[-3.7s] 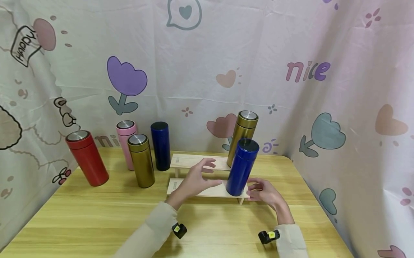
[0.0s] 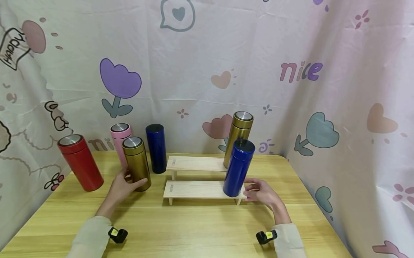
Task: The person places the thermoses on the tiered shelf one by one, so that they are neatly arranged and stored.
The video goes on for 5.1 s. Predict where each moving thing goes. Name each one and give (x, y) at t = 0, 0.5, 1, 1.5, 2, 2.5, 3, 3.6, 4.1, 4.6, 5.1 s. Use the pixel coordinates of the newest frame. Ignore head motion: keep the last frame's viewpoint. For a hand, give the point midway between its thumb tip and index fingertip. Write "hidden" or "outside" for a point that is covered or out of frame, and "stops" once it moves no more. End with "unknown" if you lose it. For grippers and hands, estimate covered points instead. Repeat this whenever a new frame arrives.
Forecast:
gold thermos: (137, 164) (137, 164) (137, 164) (138, 161) (138, 156) (140, 150) (149, 141) (160, 137) (172, 137) (182, 139) (193, 138)
left hand: (134, 173) (134, 173) (134, 173) (135, 170) (136, 166) (139, 160) (149, 152) (159, 150) (170, 149) (180, 151) (190, 148)

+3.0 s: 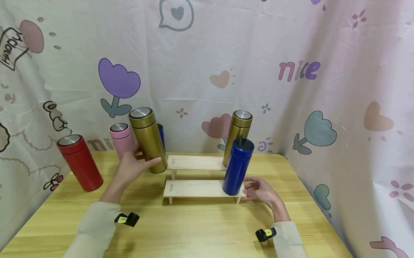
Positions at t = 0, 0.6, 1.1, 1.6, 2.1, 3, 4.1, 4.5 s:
gold thermos: (149, 140) (160, 137) (171, 137) (182, 139) (192, 137) (202, 138) (208, 137) (212, 138)
left hand: (149, 151) (159, 150) (170, 149) (180, 151) (189, 148) (198, 147) (205, 147) (208, 147)

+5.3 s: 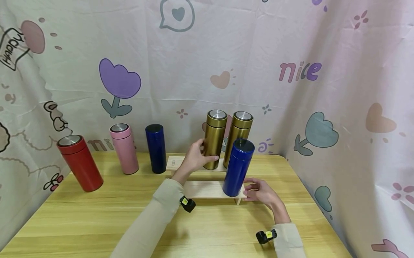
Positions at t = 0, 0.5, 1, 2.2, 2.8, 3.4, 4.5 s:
left hand: (210, 149) (209, 149) (199, 151) (158, 154) (144, 158) (148, 154) (150, 154)

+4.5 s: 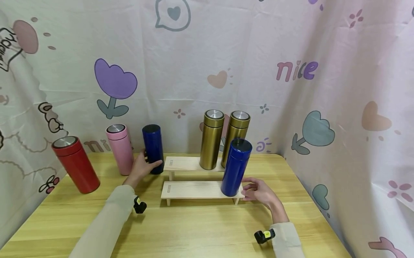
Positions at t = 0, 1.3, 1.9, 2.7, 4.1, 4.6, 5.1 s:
blue thermos: (153, 149) (149, 147) (146, 145) (144, 142) (146, 135) (150, 133) (156, 134)
left hand: (148, 154) (144, 152) (142, 150) (141, 148) (143, 142) (147, 140) (153, 141)

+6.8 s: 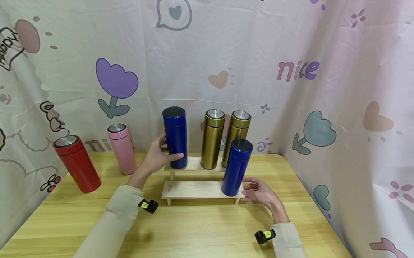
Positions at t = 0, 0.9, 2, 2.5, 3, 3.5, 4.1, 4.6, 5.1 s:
left hand: (173, 143) (177, 144) (178, 145) (178, 144) (173, 147) (158, 152) (137, 155) (121, 158) (114, 161)

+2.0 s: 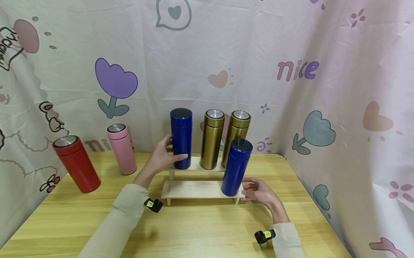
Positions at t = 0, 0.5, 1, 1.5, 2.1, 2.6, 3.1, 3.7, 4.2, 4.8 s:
left hand: (177, 145) (177, 144) (173, 148) (158, 152) (137, 155) (121, 158) (113, 162) (115, 158) (117, 156) (117, 155)

